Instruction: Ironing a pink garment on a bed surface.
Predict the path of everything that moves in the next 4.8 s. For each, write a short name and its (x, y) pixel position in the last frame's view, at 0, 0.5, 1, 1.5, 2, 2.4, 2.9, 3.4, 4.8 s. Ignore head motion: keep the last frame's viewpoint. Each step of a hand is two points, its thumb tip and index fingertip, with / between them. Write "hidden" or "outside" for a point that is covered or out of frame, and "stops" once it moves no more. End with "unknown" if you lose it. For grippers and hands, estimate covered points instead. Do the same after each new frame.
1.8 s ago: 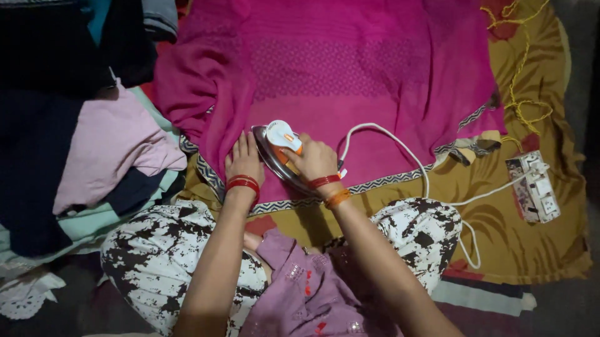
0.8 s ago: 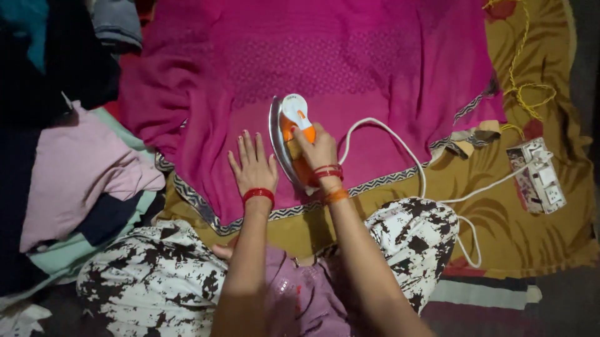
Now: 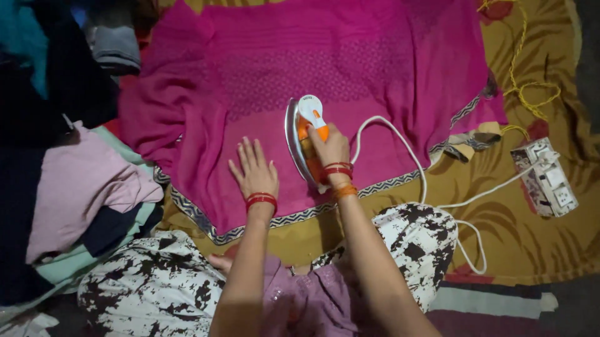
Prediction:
orange and white electric iron: (308, 142) (299, 101) (334, 131) (347, 88) (362, 136) (371, 101) (342, 135) (319, 101) (264, 94)
left hand: (271, 164)/(254, 143) (280, 163)/(266, 141) (281, 161)/(266, 139) (281, 162)/(268, 139) (280, 163)/(266, 140) (281, 163)/(266, 139) (280, 160)/(265, 138) (280, 162)/(265, 139) (243, 165)/(224, 143)
right hand: (309, 127)/(321, 132) (297, 86)/(311, 91) (333, 121)/(348, 123) (347, 76)/(363, 74) (364, 129)/(384, 127) (371, 87)/(392, 88) (342, 132)/(358, 124) (317, 96)/(336, 92) (260, 84)/(282, 79)

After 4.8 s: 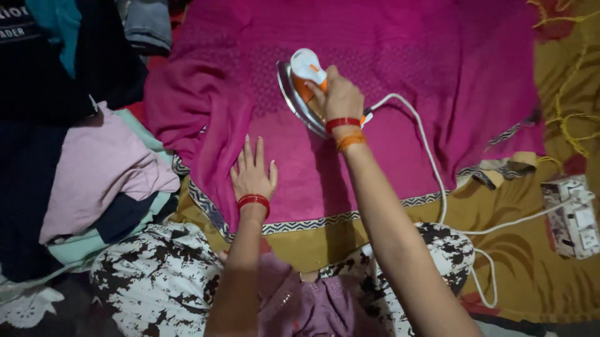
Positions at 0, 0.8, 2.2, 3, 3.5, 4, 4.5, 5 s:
orange and white electric iron: (309, 94) (291, 114) (328, 144) (361, 120) (385, 150) (399, 116) (395, 149) (403, 122)
left hand: (273, 162)/(258, 137) (273, 162)/(256, 138) (292, 181)/(277, 153) stops
right hand: (307, 82)/(331, 80) (288, 105)/(309, 99) (328, 138)/(346, 134) (363, 112)/(381, 109) (388, 142)/(408, 142) (405, 105)/(425, 105) (404, 146)/(420, 141) (409, 117)/(425, 112)

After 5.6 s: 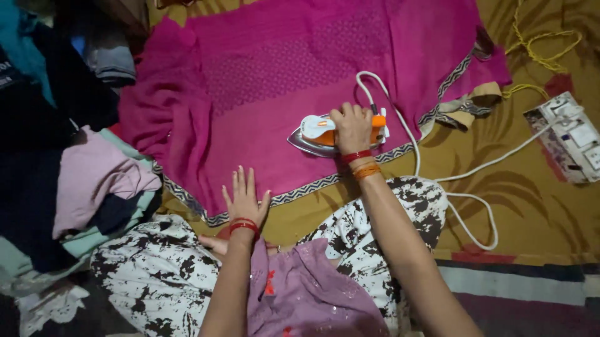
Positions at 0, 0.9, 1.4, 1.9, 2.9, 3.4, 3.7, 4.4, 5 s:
orange and white electric iron: (333, 133) (355, 158) (354, 158) (326, 169) (341, 162) (350, 132) (317, 146) (297, 149) (273, 160)
left hand: (268, 191)/(247, 167) (253, 192)/(245, 187) (252, 189)/(237, 175) (247, 176)/(231, 153) (283, 196)/(285, 187) (285, 197)/(279, 195) (260, 183)/(249, 161) (255, 185)/(224, 151) (236, 194)/(221, 150)
right hand: (337, 120)/(334, 116) (362, 149)/(360, 145) (362, 154)/(356, 148) (336, 172)/(329, 162) (352, 162)/(351, 153) (360, 128)/(356, 115) (324, 149)/(314, 136) (289, 155)/(300, 133) (266, 168)/(277, 148)

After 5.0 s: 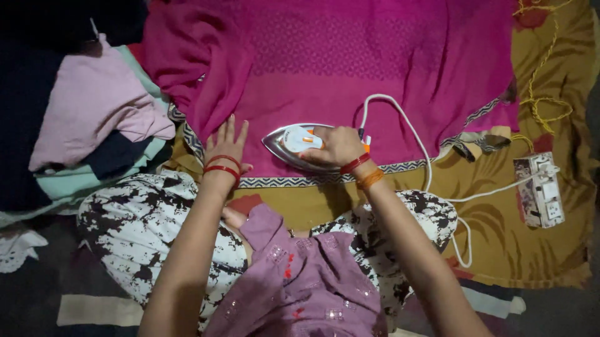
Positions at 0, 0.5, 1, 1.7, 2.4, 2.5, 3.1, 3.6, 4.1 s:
orange and white electric iron: (309, 148) (298, 111) (281, 146) (285, 141) (308, 121) (312, 131) (330, 92) (348, 108) (365, 114)
left hand: (249, 170)/(245, 120) (252, 163)/(245, 121) (238, 128)/(235, 103) (249, 136)/(252, 115) (259, 144)/(258, 115) (270, 131)/(266, 109) (288, 137)/(281, 111) stops
right hand: (303, 155)/(314, 136) (287, 98)/(309, 95) (277, 139)/(290, 125) (287, 130)/(288, 130) (313, 106)/(320, 108) (317, 116)/(324, 118) (334, 76)/(344, 79) (352, 93)/(360, 98) (372, 100)/(380, 99)

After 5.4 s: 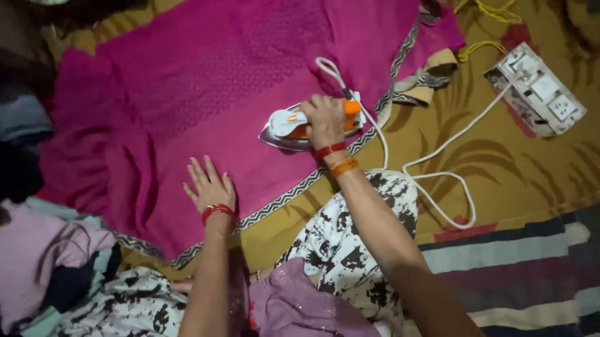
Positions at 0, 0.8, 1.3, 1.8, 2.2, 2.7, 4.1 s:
orange and white electric iron: (307, 124) (452, 92) (491, 103) (455, 124) (458, 122) (470, 121) (470, 121)
magenta garment with zigzag border: (239, 108) (239, 108) (239, 108) (239, 108) (239, 108) (239, 108) (222, 87)
left hand: (225, 173)/(204, 157) (359, 145)/(361, 130) (425, 169)/(426, 166) (336, 150)/(334, 126) (300, 177)/(298, 149) (258, 204)/(255, 177) (248, 207)/(231, 192)
right hand: (310, 122)/(304, 111) (451, 111)/(483, 107) (472, 121)/(488, 118) (453, 132)/(472, 128) (451, 141)/(480, 139) (308, 112)/(306, 105) (262, 186)/(259, 181)

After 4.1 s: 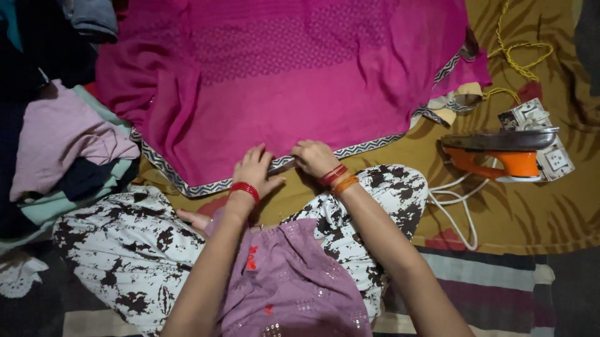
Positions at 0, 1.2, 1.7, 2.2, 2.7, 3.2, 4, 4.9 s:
magenta garment with zigzag border: (286, 67) (293, 71) (286, 74) (281, 77) (279, 79) (280, 77) (276, 63) (262, 72)
left hand: (280, 173)/(270, 155) (235, 180)/(242, 168) (266, 182)/(272, 159) (293, 170)/(293, 157) (288, 167)/(288, 160) (294, 157)/(293, 144) (220, 147)/(220, 137) (264, 154)/(270, 139)
right hand: (296, 160)/(295, 155) (385, 137)/(384, 134) (315, 160)/(310, 150) (313, 155)/(314, 150) (307, 164)/(306, 158) (303, 155)/(302, 148) (323, 132)/(321, 127) (304, 145)/(302, 139)

